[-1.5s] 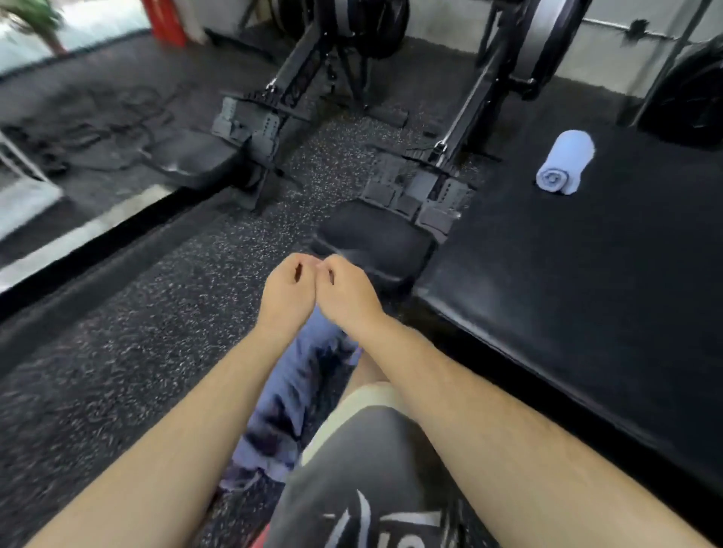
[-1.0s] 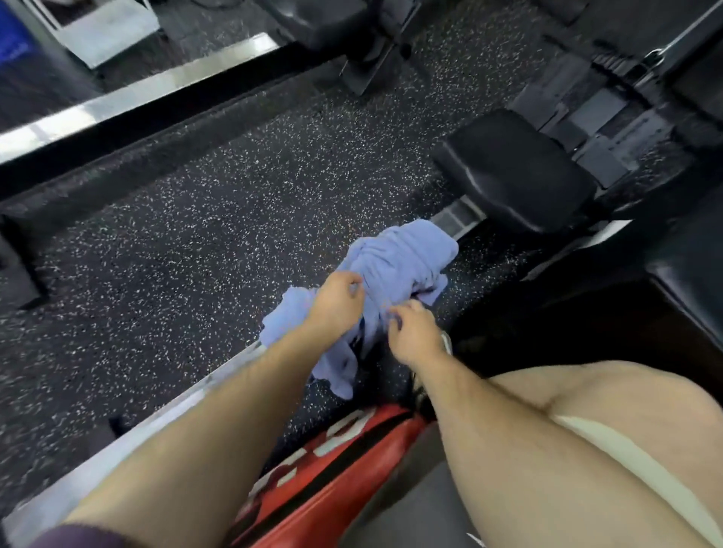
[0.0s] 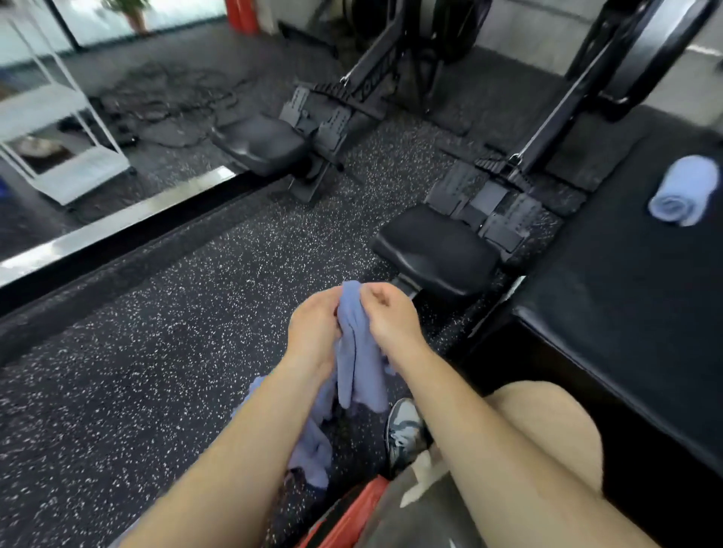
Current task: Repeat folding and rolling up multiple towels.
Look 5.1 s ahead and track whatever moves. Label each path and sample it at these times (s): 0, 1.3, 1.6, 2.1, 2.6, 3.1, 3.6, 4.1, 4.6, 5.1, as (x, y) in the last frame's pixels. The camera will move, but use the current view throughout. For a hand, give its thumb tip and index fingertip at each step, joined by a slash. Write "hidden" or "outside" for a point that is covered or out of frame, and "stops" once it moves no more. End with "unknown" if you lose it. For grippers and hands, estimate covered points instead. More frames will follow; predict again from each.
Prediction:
light blue Yoga Fitness towel: (358, 350) outside outside outside outside outside outside outside outside outside
left hand: (350, 296)/(349, 302) outside outside outside outside outside outside outside outside unknown
right hand: (369, 295)/(358, 298) outside outside outside outside unknown

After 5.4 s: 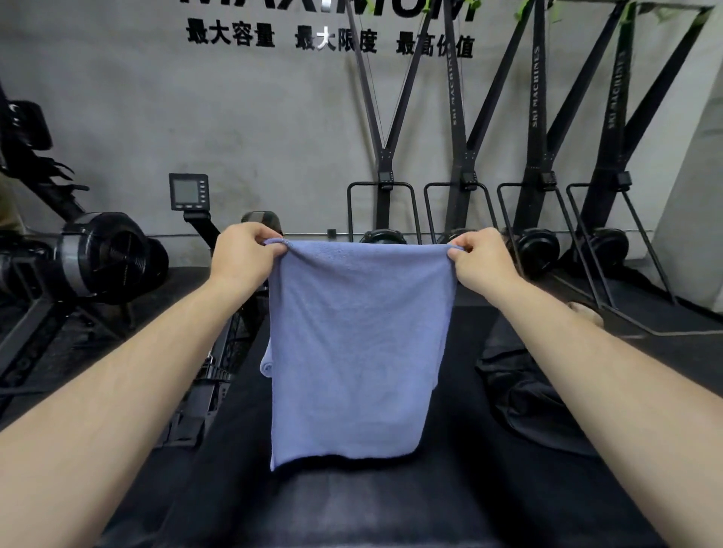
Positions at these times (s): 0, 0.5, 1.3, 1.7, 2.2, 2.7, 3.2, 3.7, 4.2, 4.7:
light blue Yoga Fitness towel: (355, 345) (369, 340) (365, 432) (372, 464) (363, 468) stops
left hand: (278, 244)/(281, 240) (288, 327)/(294, 320) (296, 463)/(293, 468) (297, 472)/(292, 507) (313, 414)/(314, 402) (311, 388)/(316, 381) (319, 393)/(315, 380) (318, 389)/(321, 390) (305, 384)/(307, 389) (305, 386)/(307, 390)
right hand: (456, 249)/(449, 258) (470, 328)/(461, 321) (444, 463)/(444, 466) (464, 482)/(466, 500) (336, 413)/(330, 417) (334, 396)/(328, 397) (330, 392)/(328, 392) (327, 392)/(328, 390) (417, 395)/(422, 401) (402, 385)/(410, 381)

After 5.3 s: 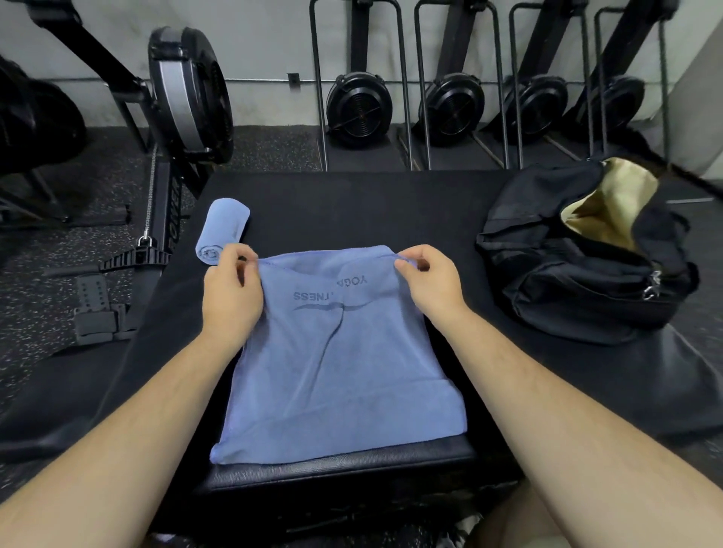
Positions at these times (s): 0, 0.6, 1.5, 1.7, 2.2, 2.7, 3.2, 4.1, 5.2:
light blue Yoga Fitness towel: (337, 357) (370, 398) (369, 414) (368, 414) (347, 367) (308, 251) (331, 195) (362, 277) (354, 353)
left hand: (250, 266)/(259, 261) (359, 288)/(375, 277) (349, 281)/(367, 277) (352, 277)/(373, 269) (234, 227)/(242, 226) (62, 62)/(95, 115) outside (236, 264)/(243, 263) (330, 376)/(323, 346)
right hand: (402, 262)/(398, 259) (378, 297)/(386, 259) (377, 278)/(376, 257) (375, 275)/(361, 268) (457, 219)/(442, 209) (495, 103)/(490, 108) outside (483, 266)/(471, 257) (378, 386)/(376, 357)

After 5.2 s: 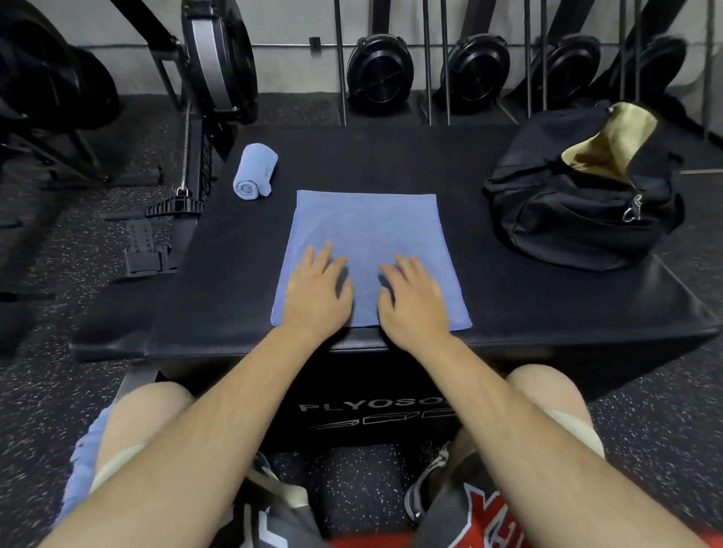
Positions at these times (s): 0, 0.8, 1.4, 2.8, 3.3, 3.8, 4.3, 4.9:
light blue Yoga Fitness towel: (368, 258) (368, 261) (355, 265) (355, 268) (318, 274) (351, 273) (355, 276) (352, 266)
left hand: (348, 281)/(342, 260) (328, 208)/(326, 195) (295, 237)/(289, 219) (279, 245)/(292, 231) (241, 224)/(257, 215) (351, 226)/(360, 225) (388, 247)/(390, 242) (361, 295)/(352, 272)
right hand: (387, 289)/(387, 270) (326, 268)/(342, 243) (263, 321)/(291, 292) (271, 308)/(270, 304) (247, 302)/(237, 293) (384, 311)/(378, 297) (400, 325)/(395, 320) (374, 305)/(373, 282)

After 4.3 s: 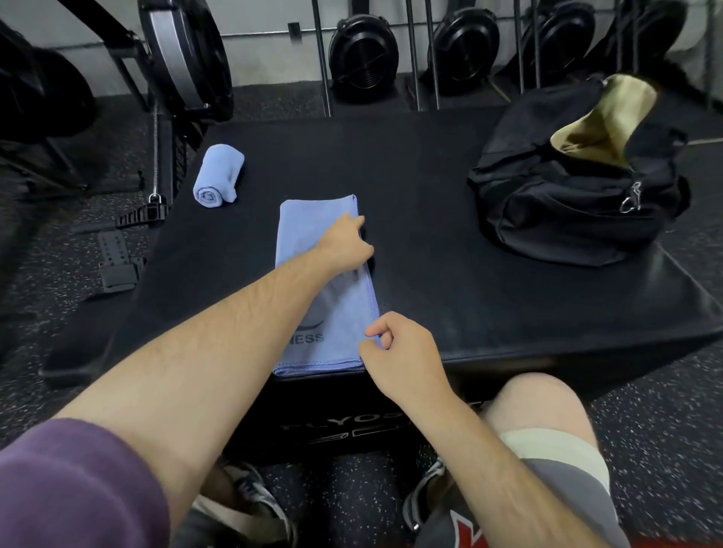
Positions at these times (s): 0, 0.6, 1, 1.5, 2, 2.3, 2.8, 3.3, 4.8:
light blue Yoga Fitness towel: (325, 288) (320, 278) (319, 280) (319, 282) (329, 292) (332, 296) (330, 288) (317, 293) (311, 299)
left hand: (362, 251)/(364, 247) (331, 310)/(323, 282) (318, 314)/(303, 283) (309, 255)/(305, 238) (312, 238)/(305, 222) (309, 213)/(306, 207) (311, 210)/(304, 194) (301, 279)/(298, 258) (281, 360)/(292, 348)
right hand: (373, 343)/(367, 337) (343, 323)/(344, 295) (334, 319)/(341, 288) (322, 279)/(321, 254) (323, 238)/(326, 227) (322, 216)/(323, 212) (321, 211)/(325, 196) (316, 287)/(322, 261) (356, 352)/(352, 349)

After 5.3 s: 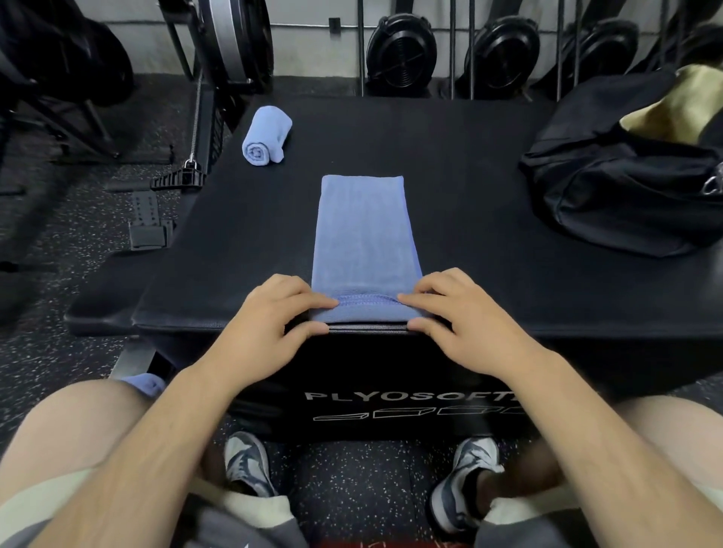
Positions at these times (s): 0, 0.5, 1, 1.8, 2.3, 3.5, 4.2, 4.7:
light blue Yoga Fitness towel: (365, 251) (364, 252) (363, 250) (368, 260) (368, 270) (378, 268) (382, 263) (380, 290)
left hand: (326, 322)/(334, 300) (321, 287)/(323, 292) (321, 305)/(327, 285) (325, 298)/(332, 276) (327, 279)/(335, 272) (364, 291)/(362, 253) (351, 248)/(346, 233) (413, 291)/(393, 265)
right hand: (411, 320)/(399, 295) (408, 290)/(407, 301) (414, 306)/(402, 283) (411, 304)/(404, 281) (415, 283)/(407, 271) (409, 275)/(404, 251) (430, 247)/(422, 242) (416, 229)/(406, 238)

